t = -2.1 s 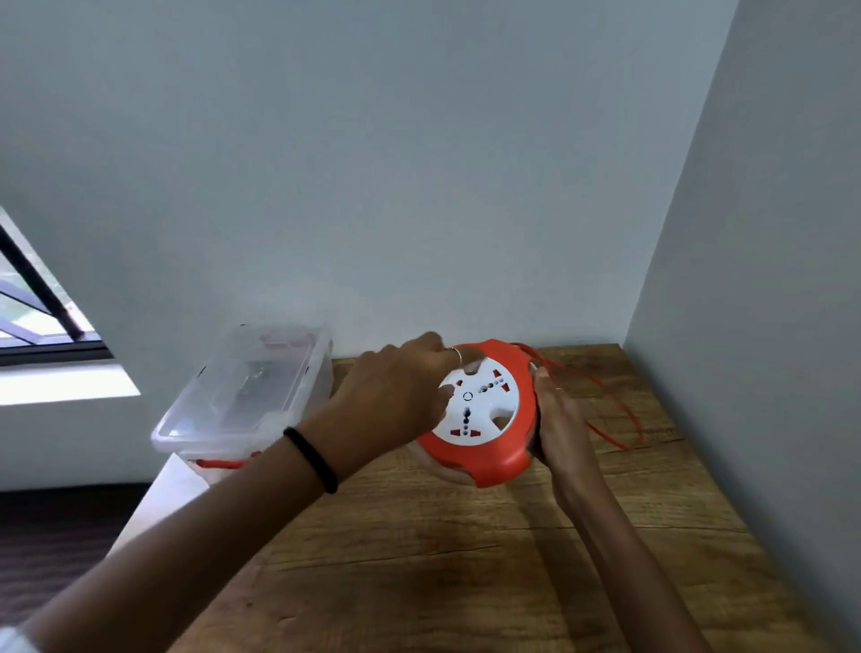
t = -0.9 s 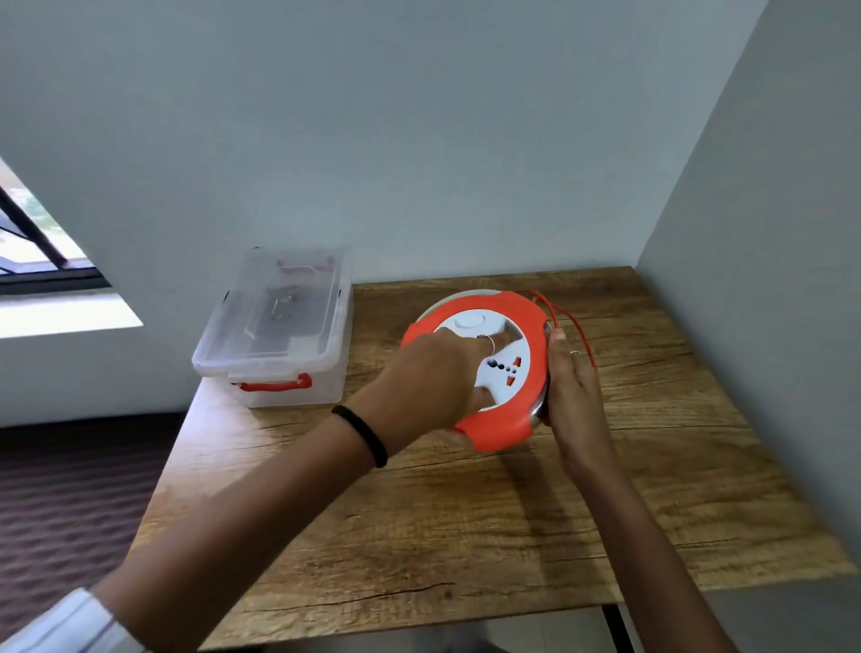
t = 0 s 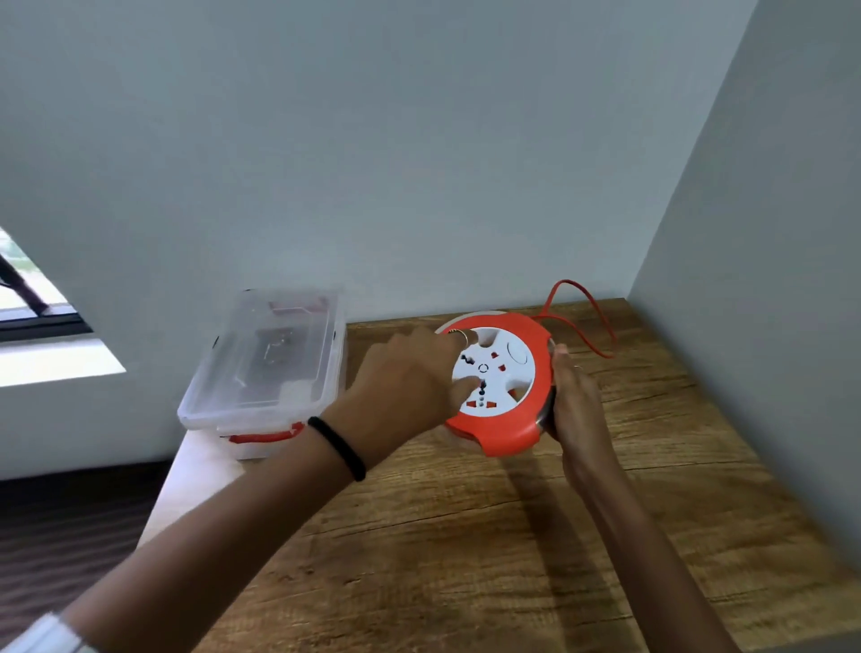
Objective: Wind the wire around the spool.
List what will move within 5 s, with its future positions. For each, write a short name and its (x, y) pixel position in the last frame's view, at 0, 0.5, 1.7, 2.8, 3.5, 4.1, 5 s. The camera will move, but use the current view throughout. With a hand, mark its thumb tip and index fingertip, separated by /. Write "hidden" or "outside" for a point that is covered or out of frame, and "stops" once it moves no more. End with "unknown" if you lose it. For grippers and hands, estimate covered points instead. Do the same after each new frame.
orange and white extension cord reel: (490, 381) (468, 376) (457, 365) (462, 368) (455, 370) (459, 359) (457, 372)
left hand: (480, 377)/(476, 330) (497, 376)/(474, 340) (435, 372)/(493, 349) (486, 361)/(453, 321) (437, 377)/(485, 344) (435, 333)/(442, 290) (484, 357)/(458, 319)
right hand: (556, 342)/(518, 366) (539, 341)/(506, 375) (521, 323)/(484, 343) (518, 331)/(493, 362) (521, 332)/(484, 361) (527, 328)/(487, 345) (522, 345)/(490, 372)

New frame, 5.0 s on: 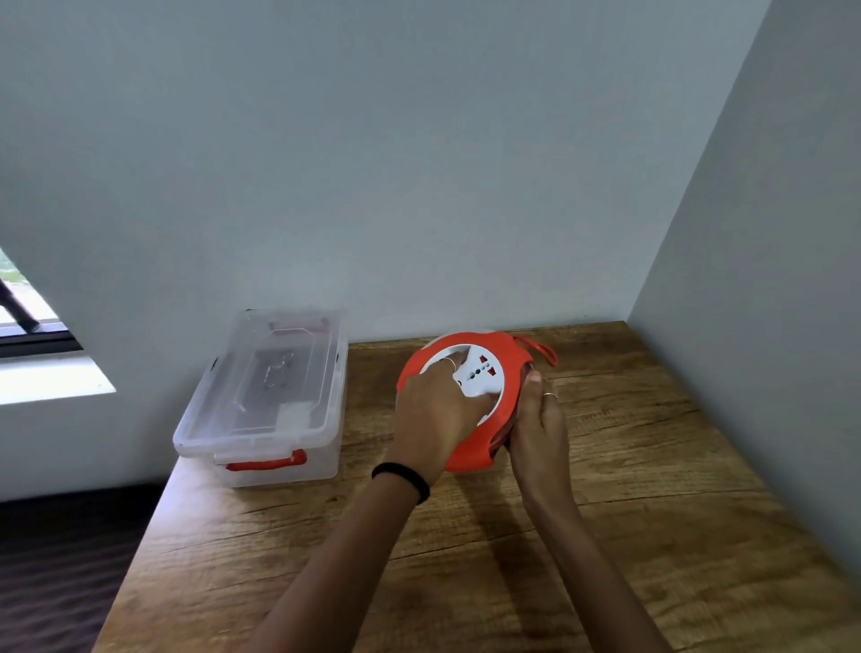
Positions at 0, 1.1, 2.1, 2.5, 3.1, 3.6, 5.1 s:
orange and white extension cord reel: (464, 397) (441, 417) (454, 372) (447, 368) (462, 384) (454, 380) (471, 376)
left hand: (492, 383)/(465, 343) (457, 439)/(458, 377) (471, 387)/(476, 329) (473, 375)/(468, 317) (447, 395)/(494, 356) (429, 384)/(499, 373) (470, 387)/(502, 340)
right hand: (532, 371)/(497, 398) (514, 358)/(522, 364) (538, 332)/(491, 355) (523, 334)/(488, 375) (523, 331)/(493, 360) (508, 332)/(482, 372) (537, 334)/(501, 334)

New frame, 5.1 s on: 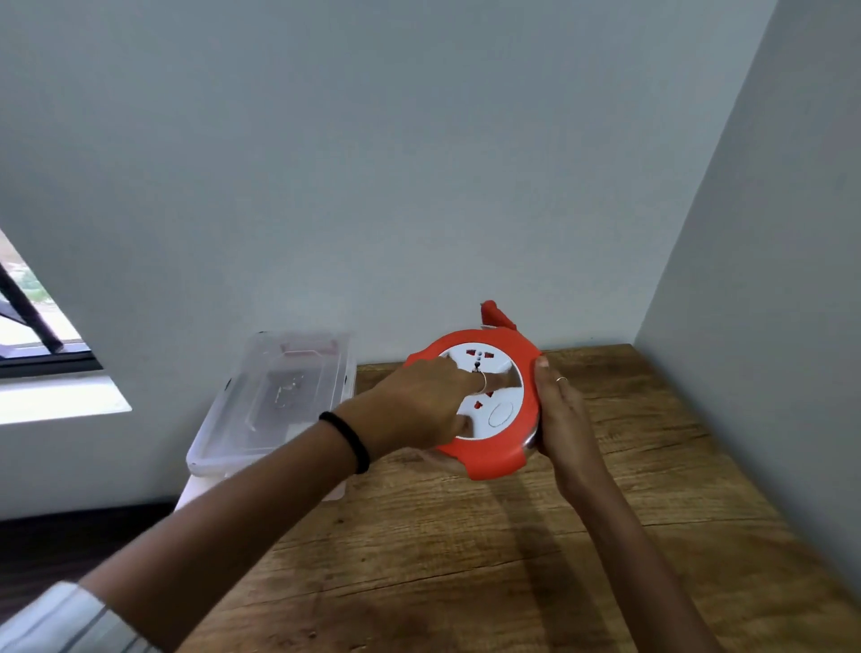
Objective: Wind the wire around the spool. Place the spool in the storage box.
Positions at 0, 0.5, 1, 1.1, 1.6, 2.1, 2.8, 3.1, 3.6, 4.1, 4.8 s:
orange and white extension cord reel: (475, 400) (453, 395) (465, 420) (467, 430) (474, 479) (477, 485) (469, 487) stops
clear plastic storage box with red latches: (278, 417) (278, 417) (278, 417) (278, 417) (278, 417) (278, 417) (278, 417) (284, 413) (283, 462) (277, 501) (281, 505)
clear plastic box lid: (276, 397) (276, 397) (276, 397) (276, 397) (276, 397) (276, 397) (276, 397) (283, 391) (284, 442) (275, 478) (276, 480)
left hand: (474, 410)/(506, 364) (435, 395)/(491, 377) (460, 436)/(496, 387) (463, 448)/(487, 398) (475, 491)/(486, 441) (486, 496)/(483, 441) (260, 403)/(241, 372) (241, 398)/(210, 397) (229, 442)/(236, 465) (190, 604)/(203, 590) (245, 572)/(226, 580)
right hand: (539, 358)/(505, 358) (521, 360)/(487, 377) (515, 357)/(499, 394) (516, 370)/(502, 410) (502, 437)/(497, 446) (497, 442)/(491, 455) (374, 394)/(377, 377) (331, 383)/(345, 375) (356, 427)/(367, 393) (309, 526)/(311, 490) (332, 575)/(317, 533)

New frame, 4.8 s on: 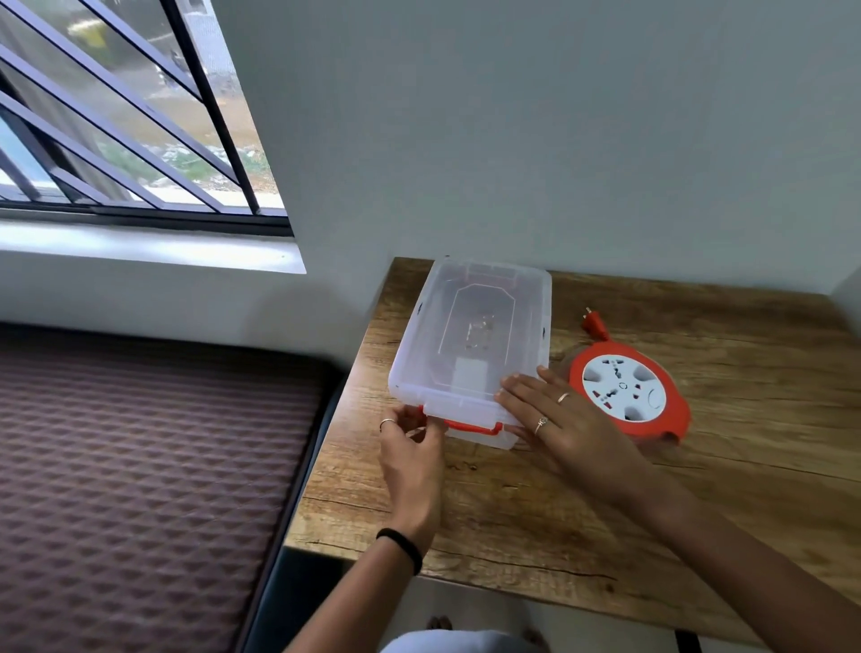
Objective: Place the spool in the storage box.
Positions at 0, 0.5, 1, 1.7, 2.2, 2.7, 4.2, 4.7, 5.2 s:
orange and white extension cord reel: (626, 393) (626, 393) (626, 393) (626, 393) (626, 393) (625, 391) (465, 307) (465, 328) (475, 326)
clear plastic box lid: (474, 339) (472, 333) (513, 227) (729, 326) (736, 351) stops
left hand: (439, 405)/(426, 406) (430, 401)/(425, 393) (429, 403)/(433, 398) (461, 347)/(437, 328) (614, 371)/(609, 339) (607, 376)/(568, 367) (442, 280)/(433, 255) (440, 299)/(430, 283) (450, 291)/(445, 283)
right hand: (517, 423)/(501, 390) (508, 416)/(499, 384) (574, 246)/(569, 235) (807, 360)/(799, 354) (812, 414)/(802, 404) (681, 385)/(672, 377) (488, 304)/(486, 286) (473, 323)/(481, 315) (483, 326)/(490, 312)

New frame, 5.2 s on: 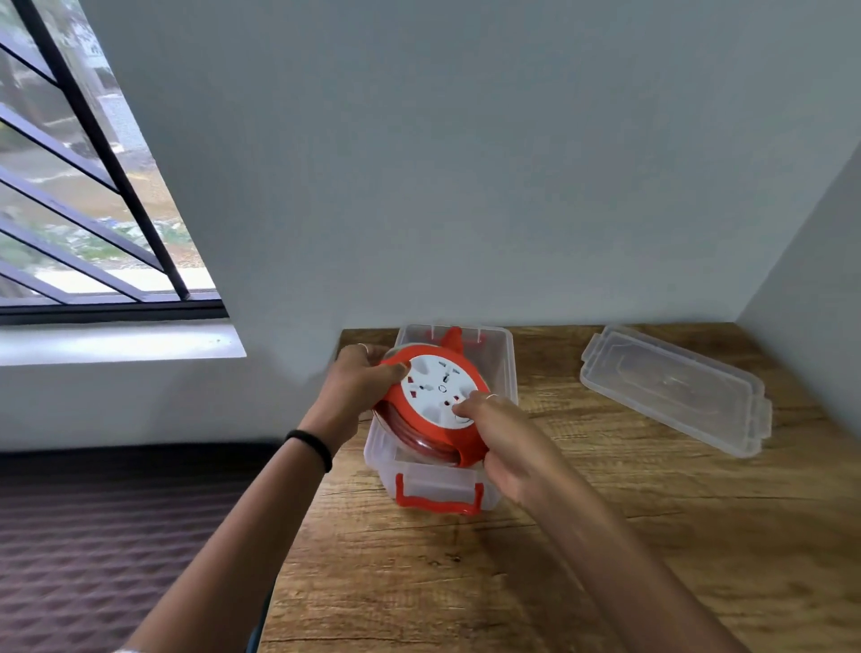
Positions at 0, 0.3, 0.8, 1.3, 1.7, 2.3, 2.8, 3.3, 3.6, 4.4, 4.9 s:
orange and white extension cord reel: (437, 400) (450, 407) (458, 408) (450, 419) stops
clear plastic box lid: (675, 389) (675, 389) (675, 389) (675, 389) (675, 389) (670, 387) (686, 371) (612, 357) (594, 342) (447, 395) (448, 402)
left hand: (407, 368)/(401, 360) (436, 378)/(426, 363) (427, 383)/(424, 364) (425, 388)/(426, 372) (564, 344)/(557, 315) (696, 427)/(642, 389) (678, 388)/(635, 381) (626, 310)/(608, 327) (554, 307)/(543, 297) (401, 354)/(413, 364) (399, 362)/(407, 375)
right hand: (446, 403)/(450, 385) (427, 417)/(429, 413) (433, 430)/(427, 415) (454, 415)/(435, 401) (592, 373)/(579, 379) (727, 391)/(734, 391) (765, 353)/(748, 339) (651, 374)/(645, 343) (625, 389)/(579, 340) (512, 386)/(516, 345) (506, 399)/(522, 360)

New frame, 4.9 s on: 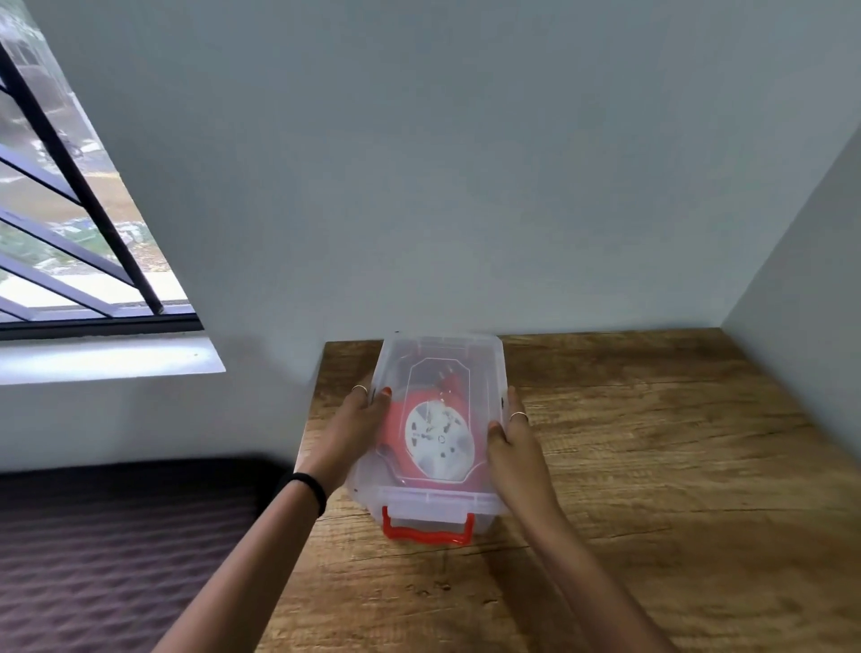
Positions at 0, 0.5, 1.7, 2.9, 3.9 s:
left hand: (383, 383)/(392, 395) (387, 386)/(382, 405) (456, 407)/(454, 368) (436, 366)/(398, 326) (445, 349)/(425, 337)
right hand: (494, 420)/(510, 378) (491, 418)/(506, 384) (422, 512)/(420, 481) (445, 326)/(465, 339) (431, 338)/(439, 333)

